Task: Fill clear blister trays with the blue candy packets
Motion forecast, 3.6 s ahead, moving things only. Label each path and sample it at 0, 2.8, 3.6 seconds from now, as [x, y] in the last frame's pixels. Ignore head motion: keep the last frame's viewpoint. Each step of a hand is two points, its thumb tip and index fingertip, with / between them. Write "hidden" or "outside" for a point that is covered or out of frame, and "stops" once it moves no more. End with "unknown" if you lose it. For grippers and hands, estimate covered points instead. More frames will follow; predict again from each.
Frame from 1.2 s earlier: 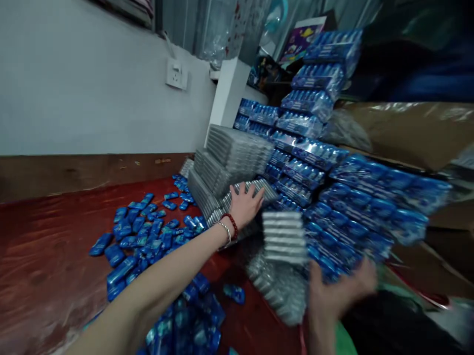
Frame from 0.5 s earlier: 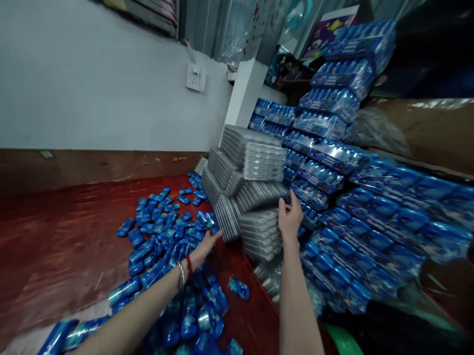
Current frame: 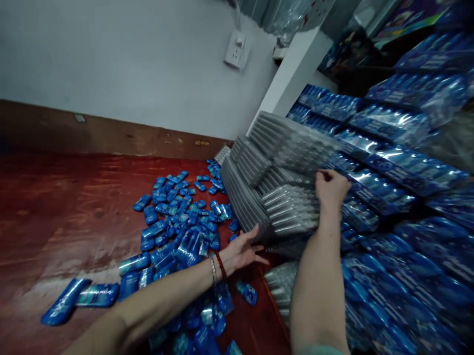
left hand: [258, 226]/[260, 226] [204, 196]/[205, 189] unknown
right hand: [321, 174]/[317, 171] [251, 236]/[275, 220] [253, 232]/[293, 224]

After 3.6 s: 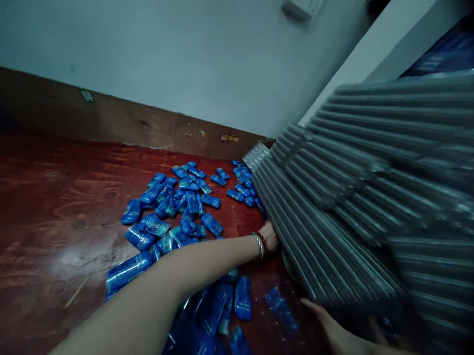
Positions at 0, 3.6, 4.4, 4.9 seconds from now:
long stack of clear blister trays: [318, 232] [331, 244] [329, 243] [336, 250]
short stack of clear blister trays: [437, 281] outside outside outside
right hand: [315, 300]/[419, 313] [308, 298]/outside [308, 297]/outside [307, 301]/outside

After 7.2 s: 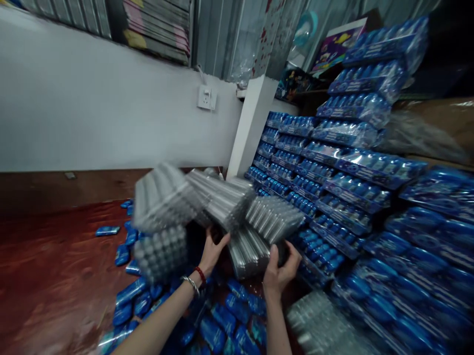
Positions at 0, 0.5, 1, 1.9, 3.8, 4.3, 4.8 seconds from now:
long stack of clear blister trays: [244, 248] [244, 248] [244, 248] [244, 248] [226, 217] [223, 230] [226, 230]
short stack of clear blister trays: [274, 218] [274, 214] [271, 211] [182, 305] stops
medium stack of clear blister trays: [226, 202] [186, 216] [174, 234] stops
crumpled green sack: hidden hidden hidden [281, 226] [281, 226] [264, 222] [263, 209]
left hand: [227, 234]/[216, 221] [185, 243]/[184, 238] [193, 251]/[198, 247] [154, 319]/[142, 286] [205, 214]/[213, 222] [222, 219]/[220, 223] [224, 220]/[227, 225]
right hand: [276, 247]/[286, 241] [275, 223]/[296, 220] [267, 223]/[289, 212] [267, 258]/[270, 241] [206, 231]/[208, 233] [243, 236]/[236, 228] [272, 204]/[267, 196]

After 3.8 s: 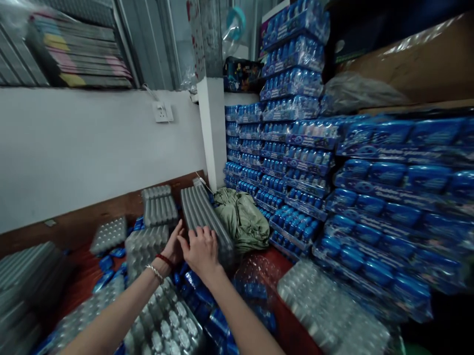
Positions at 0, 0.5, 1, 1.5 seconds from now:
long stack of clear blister trays: [204, 219] [207, 232] [210, 231] [218, 228]
crumpled green sack: [241, 218] [243, 212] [240, 201] [240, 201]
left hand: [185, 222]/[193, 227] [201, 222]/[204, 226] [204, 222]/[209, 226] [213, 216]/[195, 207]
right hand: [180, 238]/[187, 239] [232, 232]/[224, 226] [249, 193]/[243, 187] [249, 197]/[244, 189]

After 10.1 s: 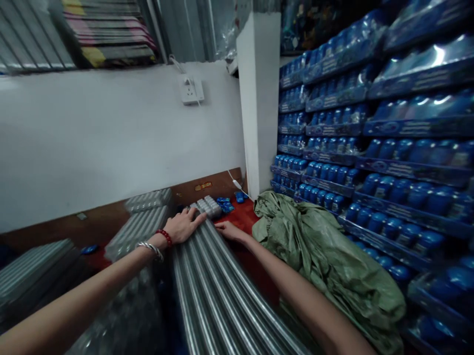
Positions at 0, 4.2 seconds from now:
long stack of clear blister trays: [222, 296] [213, 299]
left hand: [205, 215]/[201, 216] [202, 245]/[200, 223]
right hand: [217, 228]/[214, 223] [195, 206]/[198, 211]

